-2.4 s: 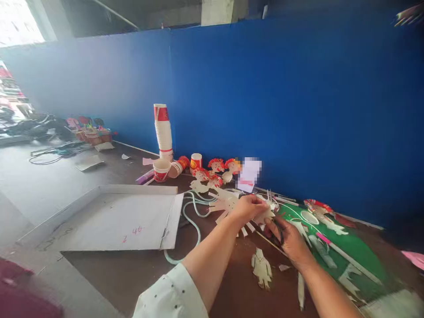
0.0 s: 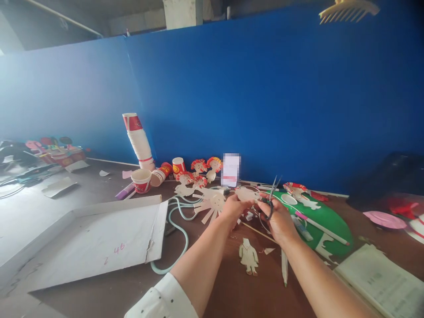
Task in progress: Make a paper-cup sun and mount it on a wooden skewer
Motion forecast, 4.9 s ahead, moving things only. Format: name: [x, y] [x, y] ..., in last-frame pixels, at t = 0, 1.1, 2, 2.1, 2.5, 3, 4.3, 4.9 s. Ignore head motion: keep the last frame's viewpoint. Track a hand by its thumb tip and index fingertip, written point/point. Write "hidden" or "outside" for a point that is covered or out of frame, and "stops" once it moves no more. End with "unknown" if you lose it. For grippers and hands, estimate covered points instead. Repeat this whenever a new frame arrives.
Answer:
black-handled scissors: [270, 199] [254, 210] stops
white paper figure cutout: [247, 195] [241, 186] stops
left hand: [257, 200]/[251, 199] [245, 190]/[240, 194] [247, 193]/[240, 194] stops
right hand: [258, 202]/[259, 194] [245, 209]/[242, 212] [245, 213]/[243, 213] [245, 212]/[244, 216] [243, 210]/[251, 224] [243, 212]/[249, 222] [244, 211]/[242, 213] [243, 210]/[244, 218]

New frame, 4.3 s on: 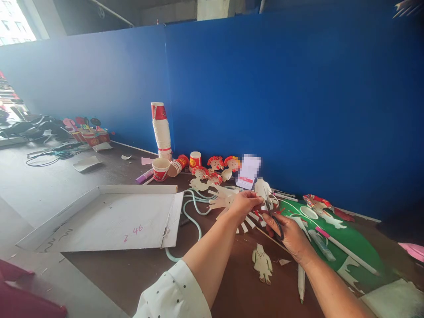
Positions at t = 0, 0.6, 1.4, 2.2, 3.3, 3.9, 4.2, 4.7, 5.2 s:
black-handled scissors: [272, 216] [272, 216] [272, 215] [272, 212] [289, 209] [290, 208] [286, 210] [269, 213] [269, 212]
white paper figure cutout: [263, 190] [262, 191] [261, 191] [254, 184] [266, 197] [267, 198] [261, 195] [255, 191] [255, 192]
left hand: [268, 198]/[259, 198] [268, 199]/[260, 200] [270, 199]/[259, 201] [260, 190]/[253, 194] [275, 205]/[271, 206] [276, 205]/[269, 207] [271, 201]/[266, 202] [267, 194]/[262, 197] [268, 196]/[262, 196]
right hand: [264, 216]/[259, 218] [263, 215]/[262, 223] [263, 216]/[259, 218] [265, 215]/[261, 213] [275, 210]/[277, 199] [277, 208]/[278, 199] [276, 209]/[272, 206] [263, 215]/[258, 216] [261, 215]/[257, 214]

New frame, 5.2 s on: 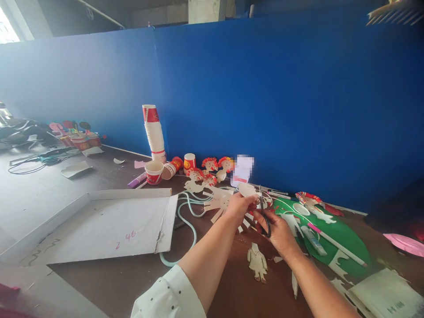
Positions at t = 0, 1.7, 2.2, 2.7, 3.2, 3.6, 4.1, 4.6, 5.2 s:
black-handled scissors: [262, 211] [265, 210] [265, 210] [271, 208] [272, 208] [271, 209] [261, 214] stops
right hand: [255, 215]/[251, 213] [257, 212]/[253, 216] [256, 212]/[253, 214] [262, 208]/[258, 210] [261, 211]/[260, 206] [259, 212]/[258, 207] [254, 215]/[249, 212] stops

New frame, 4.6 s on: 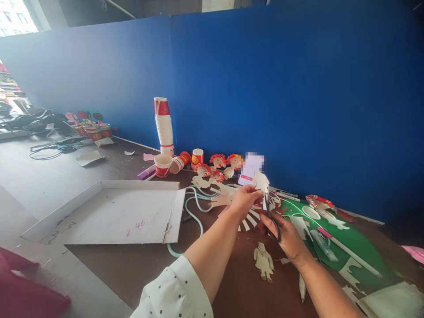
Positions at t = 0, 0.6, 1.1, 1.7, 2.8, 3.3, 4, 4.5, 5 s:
right hand: [261, 216]/[256, 212] [262, 215]/[256, 212] [263, 215]/[257, 213] [263, 214]/[262, 225] [263, 214]/[258, 216] [264, 214]/[259, 216] [265, 213]/[267, 225] stops

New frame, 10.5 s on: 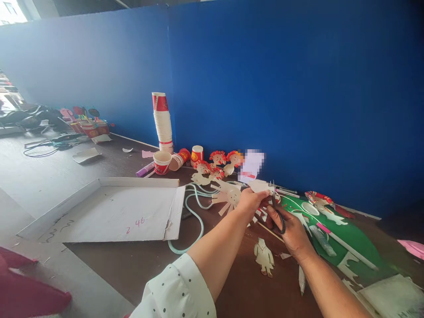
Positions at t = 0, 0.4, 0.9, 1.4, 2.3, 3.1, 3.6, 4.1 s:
white paper figure cutout: [260, 186] [261, 186] [261, 186] [261, 186] [260, 187] [261, 187] [260, 188] [252, 184]
left hand: [272, 190]/[268, 192] [273, 190]/[268, 192] [271, 191]/[268, 190] [272, 191]/[268, 190] [270, 193]/[269, 191] [270, 193]/[269, 192] [271, 193]/[269, 192] [264, 185]/[259, 185]
right hand: [269, 207]/[267, 219] [269, 207]/[269, 221] [269, 208]/[271, 223] [269, 209]/[271, 224] [268, 211]/[273, 226] [269, 210]/[273, 225] [268, 210]/[273, 226] [271, 208]/[266, 210]

